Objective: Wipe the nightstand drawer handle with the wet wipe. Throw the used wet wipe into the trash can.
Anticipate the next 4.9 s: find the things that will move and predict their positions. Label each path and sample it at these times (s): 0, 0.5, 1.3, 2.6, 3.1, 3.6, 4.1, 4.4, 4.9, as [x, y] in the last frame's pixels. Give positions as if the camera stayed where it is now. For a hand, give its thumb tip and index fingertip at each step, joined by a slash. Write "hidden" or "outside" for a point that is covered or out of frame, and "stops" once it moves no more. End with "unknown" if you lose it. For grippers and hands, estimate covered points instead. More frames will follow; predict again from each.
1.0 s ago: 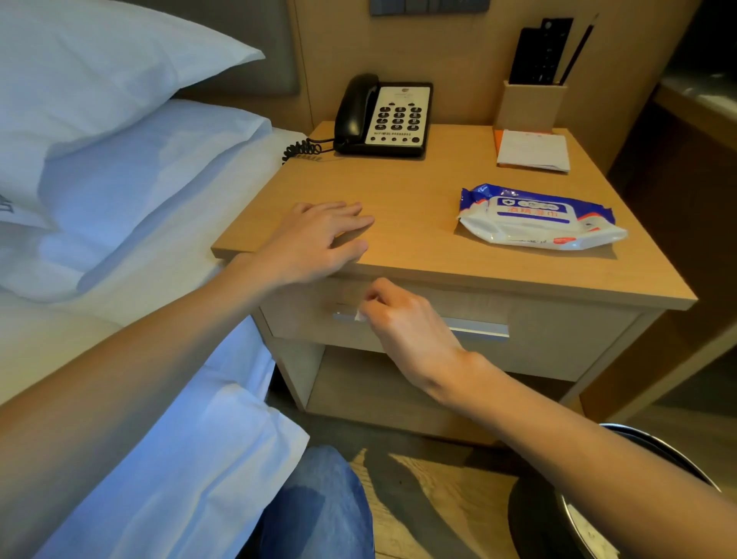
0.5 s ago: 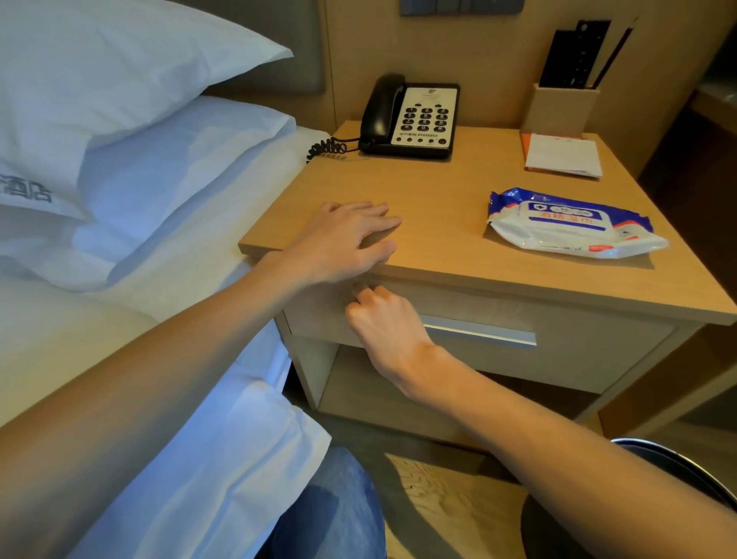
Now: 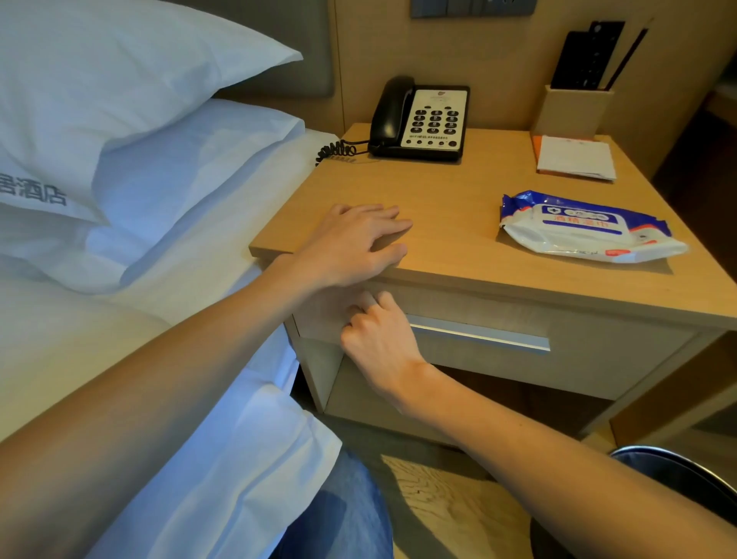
small crumpled white wet wipe: [388, 340] [385, 350] hidden [382, 316] [416, 334] [442, 342] [559, 373] [670, 409] outside
left hand: [404, 245]/[411, 219] [404, 245]/[411, 219] [403, 246]/[411, 220] [404, 245]/[412, 220] [404, 246]/[411, 220] [413, 246]/[417, 226] [602, 305]/[602, 274] outside outside
right hand: [370, 357]/[363, 352] [407, 367]/[394, 353] [398, 344]/[383, 335] [416, 341]/[405, 330] [421, 345]/[427, 341] [446, 351]/[447, 345] [557, 385]/[560, 377] [668, 418]/[668, 407] outside

